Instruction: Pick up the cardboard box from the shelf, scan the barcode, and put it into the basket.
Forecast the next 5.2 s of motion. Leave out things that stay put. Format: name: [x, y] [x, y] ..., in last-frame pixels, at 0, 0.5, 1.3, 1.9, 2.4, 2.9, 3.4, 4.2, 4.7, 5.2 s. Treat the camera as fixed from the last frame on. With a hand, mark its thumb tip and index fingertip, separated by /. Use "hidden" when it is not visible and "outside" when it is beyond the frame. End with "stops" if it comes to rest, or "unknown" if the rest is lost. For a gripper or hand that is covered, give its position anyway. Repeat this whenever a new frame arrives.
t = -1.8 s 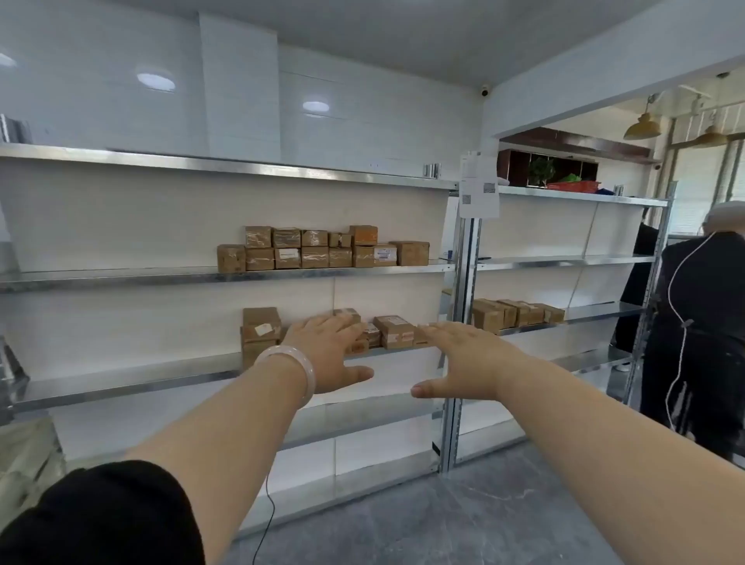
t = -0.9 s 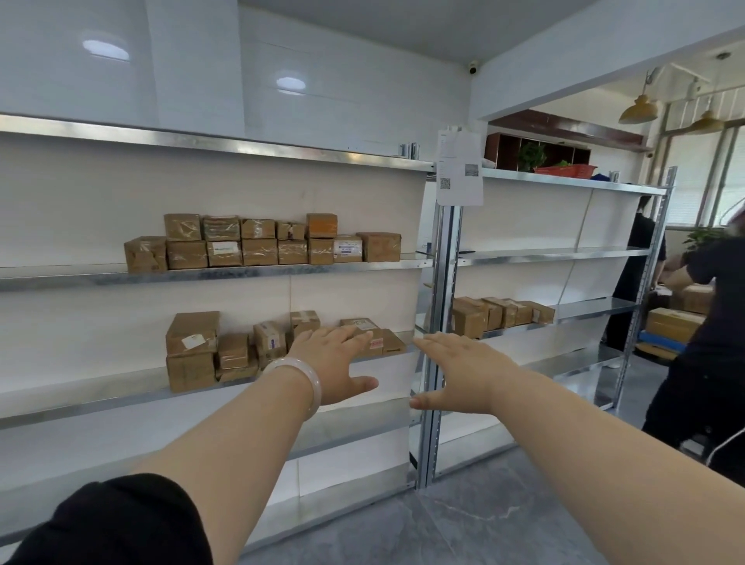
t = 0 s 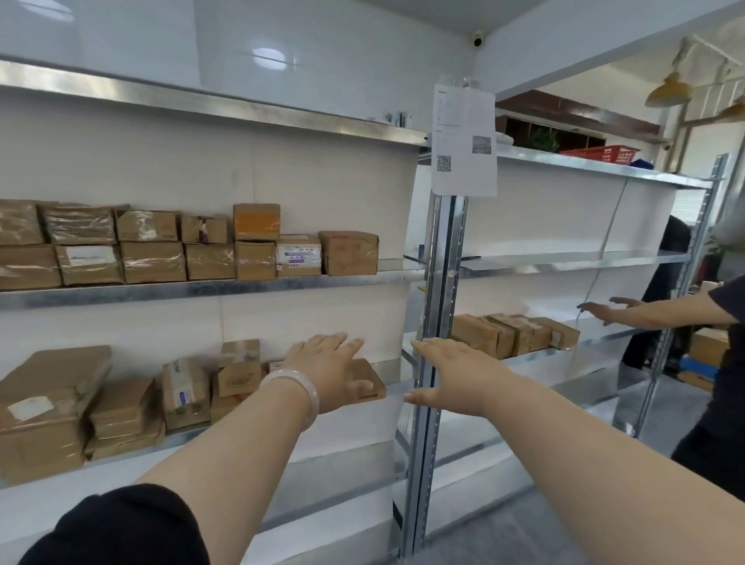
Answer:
cardboard box with red print: [350, 253] [350, 253] [352, 250] [371, 235] [396, 269] [399, 300] [370, 331] [350, 359] [337, 383] [272, 440]
left hand: [372, 378]/[362, 333] [384, 303]/[367, 275] [346, 238]/[330, 229] [365, 230]/[351, 222] [397, 282]/[378, 266] [423, 312]/[371, 305] [365, 349]/[351, 332] [354, 366]/[319, 359] [346, 386]/[306, 370] [285, 448]/[251, 425]
right hand: [402, 392]/[410, 334] [409, 314]/[410, 281] [367, 233]/[373, 226] [383, 235]/[381, 226] [411, 276]/[417, 259] [424, 308]/[416, 298] [382, 344]/[391, 323] [370, 364]/[369, 346] [356, 393]/[355, 358] [299, 444]/[294, 404]

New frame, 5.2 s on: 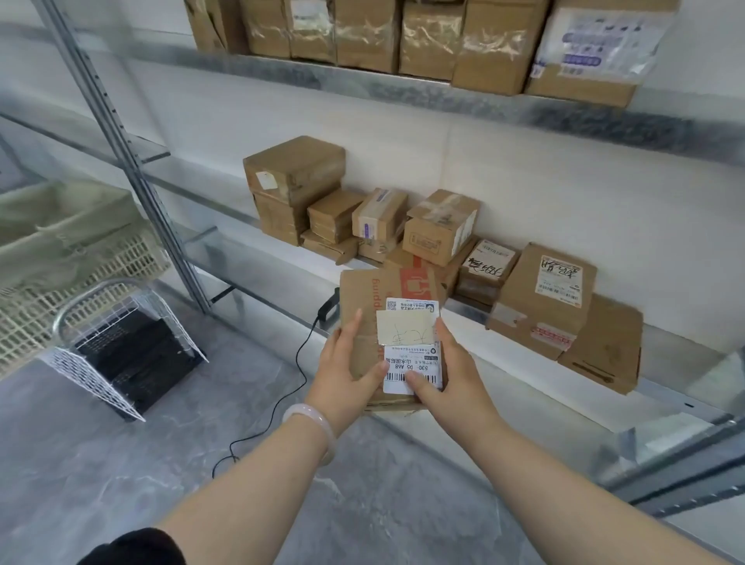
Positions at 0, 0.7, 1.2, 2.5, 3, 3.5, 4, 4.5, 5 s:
cardboard box with red print: [390, 338] [273, 308] [269, 295] [236, 279] [162, 229] [91, 182] [57, 176] [54, 178] [41, 184]
black barcode scanner: [329, 308] [329, 308] [329, 308] [293, 294] [217, 231] [147, 180] [120, 172] [118, 164] [99, 160]
left hand: [385, 360]/[360, 307] [260, 317]/[246, 284] [261, 297]/[249, 274] [228, 283]/[217, 266] [153, 238]/[132, 216] [90, 193]/[53, 168] [57, 189]/[14, 164] [53, 188]/[10, 165] [41, 194]/outside
right hand: [405, 370]/[437, 315] [275, 322]/[291, 291] [270, 300]/[283, 278] [288, 295]/[295, 279] [205, 229]/[210, 209] [131, 180]/[129, 154] [102, 168]/[101, 147] [99, 159]/[98, 138] [81, 158]/[77, 135]

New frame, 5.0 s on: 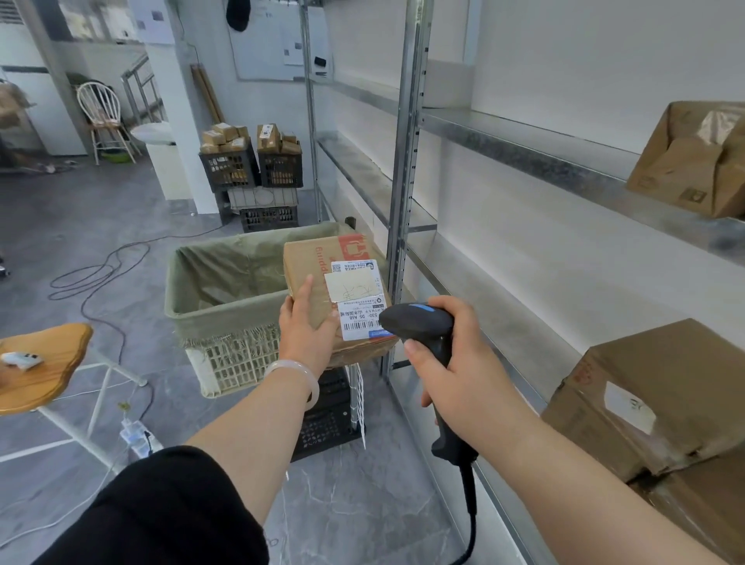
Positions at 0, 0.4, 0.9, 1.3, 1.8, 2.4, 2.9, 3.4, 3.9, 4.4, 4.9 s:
cardboard box with red print: [338, 299] [274, 275] [209, 251] [215, 250] [212, 279] [212, 279] hidden hidden hidden hidden hidden
black barcode scanner: [428, 344] [324, 274] [241, 239] [242, 231] [250, 241] [284, 221] [443, 293] outside hidden hidden hidden
left hand: [332, 312]/[309, 274] [268, 285]/[246, 248] [199, 256]/[176, 232] [214, 251]/[187, 236] [222, 268]/[205, 255] [276, 235]/[278, 210] [420, 277]/[439, 233] outside unknown
right hand: [411, 339]/[424, 307] [311, 275]/[326, 244] [233, 239]/[248, 219] [238, 233]/[248, 219] [245, 248]/[252, 235] [273, 224]/[285, 206] [419, 283]/[441, 257] unknown

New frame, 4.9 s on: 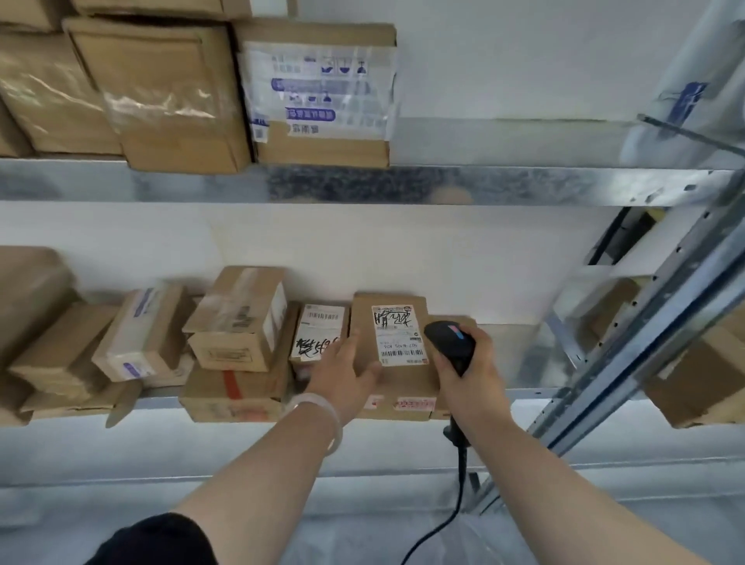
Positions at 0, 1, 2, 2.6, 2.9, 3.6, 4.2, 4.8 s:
black barcode scanner: [454, 353] [473, 349] outside hidden hidden hidden hidden hidden
cardboard box with scribbled white label: [393, 353] [402, 337] outside hidden hidden outside hidden hidden
left hand: [376, 361]/[353, 329] [395, 365]/[362, 307] outside unknown
right hand: [437, 346]/[456, 325] [454, 356]/[480, 319] outside unknown

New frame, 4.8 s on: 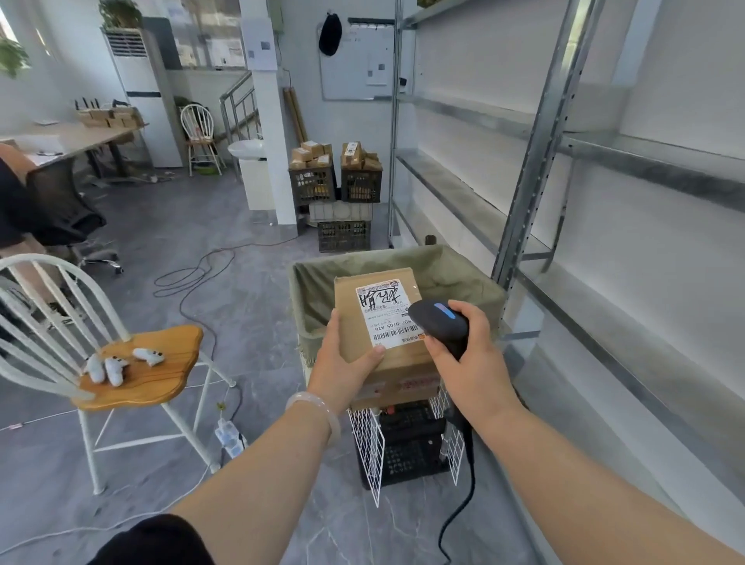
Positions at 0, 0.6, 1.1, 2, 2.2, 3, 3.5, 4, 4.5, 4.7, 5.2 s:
black barcode scanner: [445, 333] [418, 256] [375, 256] [403, 254] [456, 256] outside hidden hidden hidden hidden hidden
cardboard box with scribbled white label: [383, 332] [367, 283] [344, 286] [330, 299] [330, 299] hidden hidden hidden hidden hidden hidden
left hand: [382, 345]/[337, 306] [377, 277]/[341, 258] [345, 274]/[319, 262] [389, 272]/[382, 250] [437, 274]/[434, 249] outside unknown
right hand: [430, 337]/[448, 302] [407, 257]/[418, 236] [368, 257]/[376, 241] [394, 258]/[406, 241] [444, 261]/[459, 242] outside unknown

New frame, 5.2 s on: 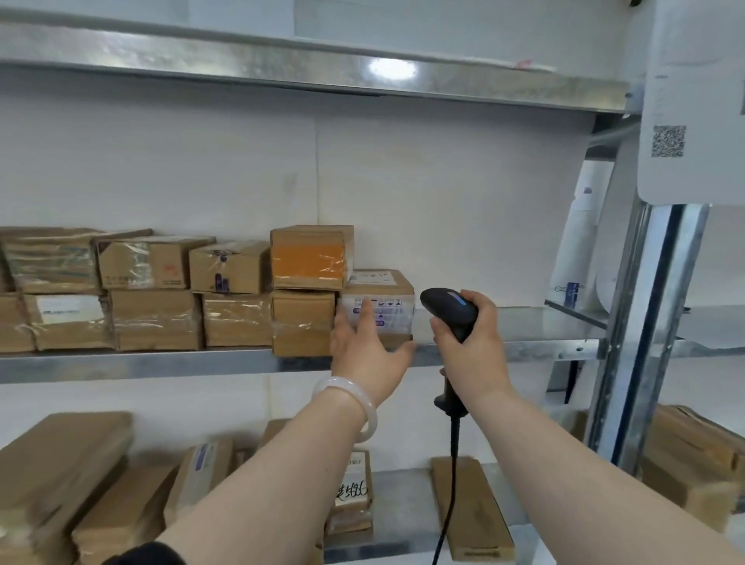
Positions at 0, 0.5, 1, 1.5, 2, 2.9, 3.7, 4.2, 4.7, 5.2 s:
black barcode scanner: [453, 322] [454, 312] [445, 311] [453, 312] [450, 280] [381, 258] [510, 335] [455, 482] [390, 508] [365, 523]
cardboard box with orange tape: [312, 257] [312, 257] [312, 257] [312, 257] [312, 257] [328, 251] [424, 312] [380, 444] [317, 505] [294, 531]
left hand: [411, 335]/[362, 293] [404, 333]/[359, 291] [401, 335]/[363, 292] [397, 337]/[359, 292] [393, 304]/[351, 255] [349, 247]/[307, 222] [441, 353]/[396, 326] [421, 492]/[355, 453] [301, 554]/[291, 517] outside/[243, 524]
right hand: [435, 318]/[460, 295] [442, 311]/[461, 290] [430, 310]/[454, 289] [437, 310]/[463, 288] [427, 281]/[456, 251] [363, 259]/[389, 230] [489, 335]/[522, 301] [429, 497]/[460, 445] [369, 520]/[394, 471] [346, 543]/[364, 493]

